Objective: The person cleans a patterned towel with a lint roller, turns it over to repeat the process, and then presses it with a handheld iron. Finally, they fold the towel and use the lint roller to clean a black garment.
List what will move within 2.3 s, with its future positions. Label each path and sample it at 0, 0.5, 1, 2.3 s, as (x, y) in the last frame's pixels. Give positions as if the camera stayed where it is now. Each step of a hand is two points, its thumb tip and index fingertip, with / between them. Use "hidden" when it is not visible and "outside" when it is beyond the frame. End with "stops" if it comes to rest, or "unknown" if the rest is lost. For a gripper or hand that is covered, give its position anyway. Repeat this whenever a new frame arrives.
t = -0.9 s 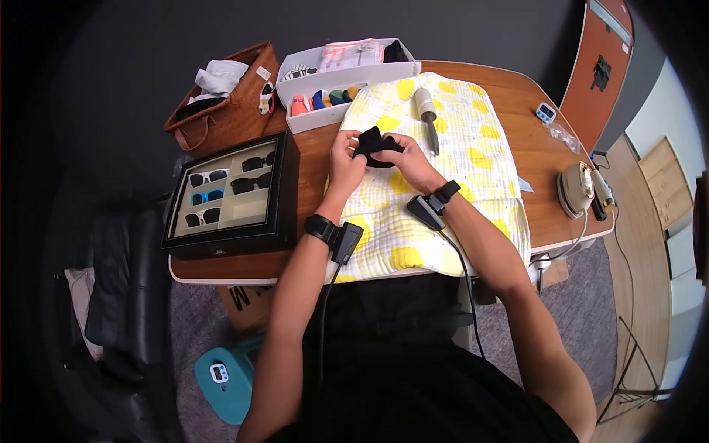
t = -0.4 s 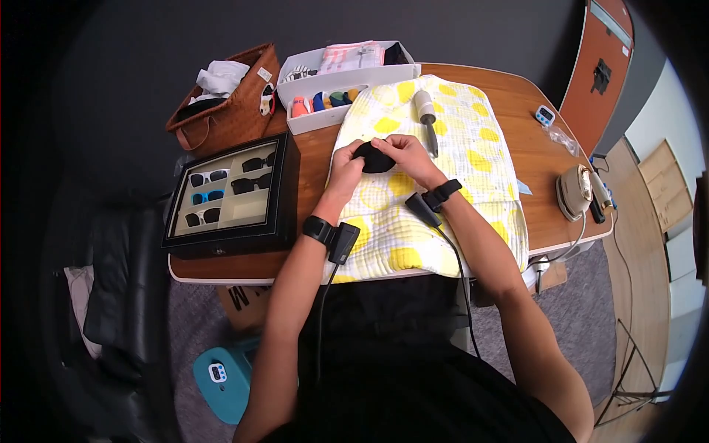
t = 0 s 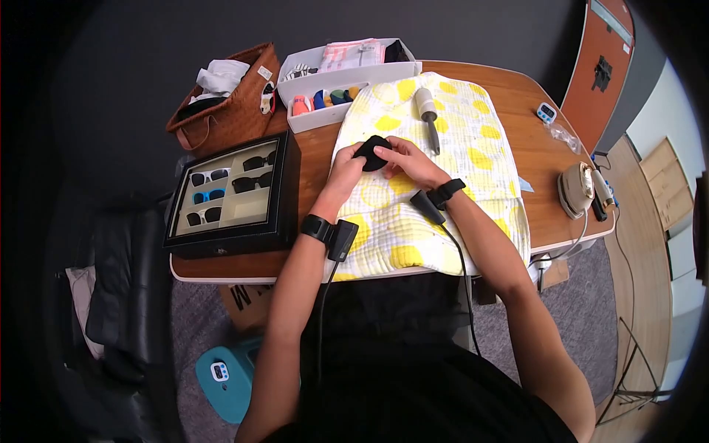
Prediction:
left hand: (364, 160)/(377, 147) (368, 161)/(377, 149) (377, 160)/(378, 150) (357, 131)/(358, 132)
right hand: (375, 150)/(375, 155) (375, 158)/(372, 149) (386, 151)/(387, 146) (391, 139)/(387, 138)

